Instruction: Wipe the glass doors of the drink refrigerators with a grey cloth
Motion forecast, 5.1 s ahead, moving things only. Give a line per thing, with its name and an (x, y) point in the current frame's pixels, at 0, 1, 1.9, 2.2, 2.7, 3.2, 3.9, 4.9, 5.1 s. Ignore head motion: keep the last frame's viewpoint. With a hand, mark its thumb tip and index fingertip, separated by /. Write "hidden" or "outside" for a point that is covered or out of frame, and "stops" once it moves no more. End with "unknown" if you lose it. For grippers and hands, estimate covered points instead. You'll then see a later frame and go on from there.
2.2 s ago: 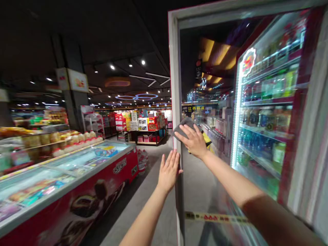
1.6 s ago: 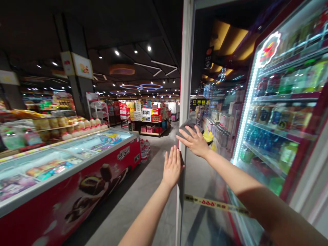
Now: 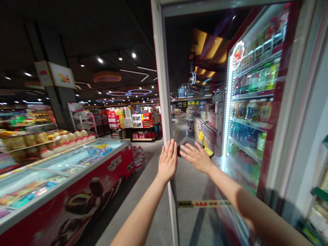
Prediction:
grey and yellow cloth: (194, 150) (229, 156) (251, 161) (261, 167) (265, 171) (259, 179) (241, 162) (279, 179) (282, 180)
left hand: (173, 156)/(176, 144) (188, 158)/(195, 148) (215, 173)/(225, 155) (215, 172)/(225, 154) (216, 168)/(228, 153) stops
right hand: (189, 158)/(180, 154) (219, 160)/(222, 149) (243, 161)/(249, 150) (253, 163)/(263, 154) (261, 167)/(268, 156) (254, 177)/(261, 167) (236, 169)/(231, 157) (277, 185)/(269, 167) (280, 184)/(273, 168)

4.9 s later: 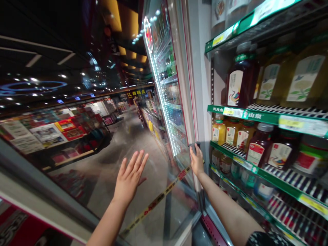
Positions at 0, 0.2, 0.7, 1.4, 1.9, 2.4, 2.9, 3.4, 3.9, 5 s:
grey and yellow cloth: (195, 152) (196, 152) (188, 155) (166, 148) (148, 159) (137, 174) (127, 179) (113, 183) (105, 181) (121, 187)
left hand: (146, 174)/(147, 156) (145, 173)/(147, 156) (145, 173)/(147, 156) (144, 175)/(145, 154) (108, 201)/(106, 180) (95, 215)/(106, 187) (83, 215)/(87, 191) (89, 214)/(90, 192) (86, 217)/(81, 198) (92, 216)/(89, 199)
right hand: (195, 157)/(189, 146) (196, 156)/(190, 145) (186, 155)/(187, 144) (166, 156)/(159, 146) (151, 167)/(136, 164) (137, 183)/(121, 183) (129, 185)/(107, 190) (112, 192)/(90, 202) (102, 190)/(81, 197) (119, 199)/(102, 201)

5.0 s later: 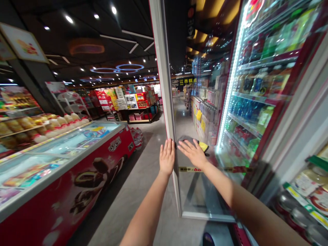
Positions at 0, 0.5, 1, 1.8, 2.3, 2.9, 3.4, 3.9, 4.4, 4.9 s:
grey and yellow cloth: (191, 145) (198, 155) (213, 160) (241, 161) (245, 162) (259, 155) (273, 158) (263, 166) (256, 161) (251, 155)
left hand: (171, 153)/(173, 141) (182, 154)/(190, 143) (183, 164)/(198, 154) (196, 162)/(207, 151) (197, 161)/(204, 151) (197, 160)/(206, 152) (197, 158)/(206, 151) (198, 157)/(205, 149) (199, 155)/(204, 145) (197, 153)/(203, 143)
right hand: (187, 152)/(178, 147) (195, 160)/(187, 156) (212, 167)/(202, 155) (233, 160)/(248, 153) (238, 162)/(254, 154) (251, 157)/(266, 149) (267, 166)/(273, 150) (263, 169)/(263, 156) (251, 162)/(260, 155) (239, 158)/(250, 152)

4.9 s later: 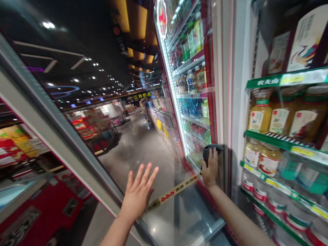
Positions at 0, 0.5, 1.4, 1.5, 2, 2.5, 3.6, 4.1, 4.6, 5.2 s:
grey and yellow cloth: (212, 155) (193, 165) (194, 175) (182, 185) (168, 202) (157, 217) (147, 222) (157, 226) (180, 198) (191, 205)
left hand: (155, 186)/(157, 169) (158, 193)/(158, 172) (163, 201)/(168, 181) (161, 202)/(166, 186) (153, 238)/outside (153, 239)/outside outside outside outside (174, 241)/(179, 243)
right hand: (203, 163)/(210, 153) (190, 173)/(186, 165) (187, 178)/(188, 171) (177, 191)/(173, 186) (164, 209)/(152, 213) (154, 222)/(140, 233) (147, 226)/(125, 240) (157, 235)/(142, 244) (174, 206)/(169, 203) (186, 208)/(181, 208)

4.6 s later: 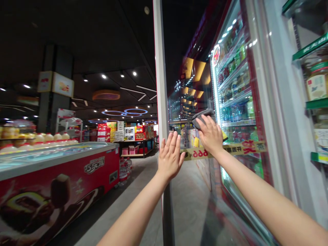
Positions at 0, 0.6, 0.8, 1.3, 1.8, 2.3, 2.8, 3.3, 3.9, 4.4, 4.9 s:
grey and yellow cloth: (206, 122) (215, 137) (226, 121) (231, 121) (262, 129) (264, 127) (265, 136) (277, 131) (257, 134) (250, 128) (234, 123)
left hand: (183, 152)/(179, 135) (194, 148)/(198, 133) (193, 148)/(200, 133) (195, 149)/(206, 137) (196, 150)/(207, 137) (197, 150)/(207, 137) (199, 151)/(207, 137) (200, 152)/(207, 136) (201, 152)/(208, 137) (199, 153)/(208, 137) (199, 154)/(205, 137)
right hand: (199, 133)/(196, 121) (210, 145)/(205, 132) (216, 135)/(212, 122) (227, 130)/(224, 118) (253, 134)/(257, 121) (258, 130)/(260, 119) (258, 139)/(260, 127) (271, 136)/(266, 123) (248, 135)/(254, 123) (241, 132)/(246, 119) (230, 127)/(227, 118)

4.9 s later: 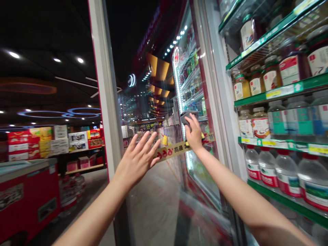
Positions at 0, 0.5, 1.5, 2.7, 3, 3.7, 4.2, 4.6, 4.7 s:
grey and yellow cloth: (191, 122) (185, 121) (168, 129) (146, 161) (143, 146) (147, 164) (130, 151) (121, 121) (118, 107)
left hand: (159, 158)/(164, 140) (159, 159)/(162, 141) (142, 165)/(140, 147) (131, 185)/(123, 167) (130, 183)/(122, 167) unknown
right hand: (188, 126)/(185, 117) (180, 126)/(181, 113) (162, 136)/(160, 123) (141, 173)/(128, 167) (136, 156)/(127, 145) (143, 176)/(130, 171) (129, 162)/(112, 165) (119, 131)/(104, 127) (115, 117)/(100, 110)

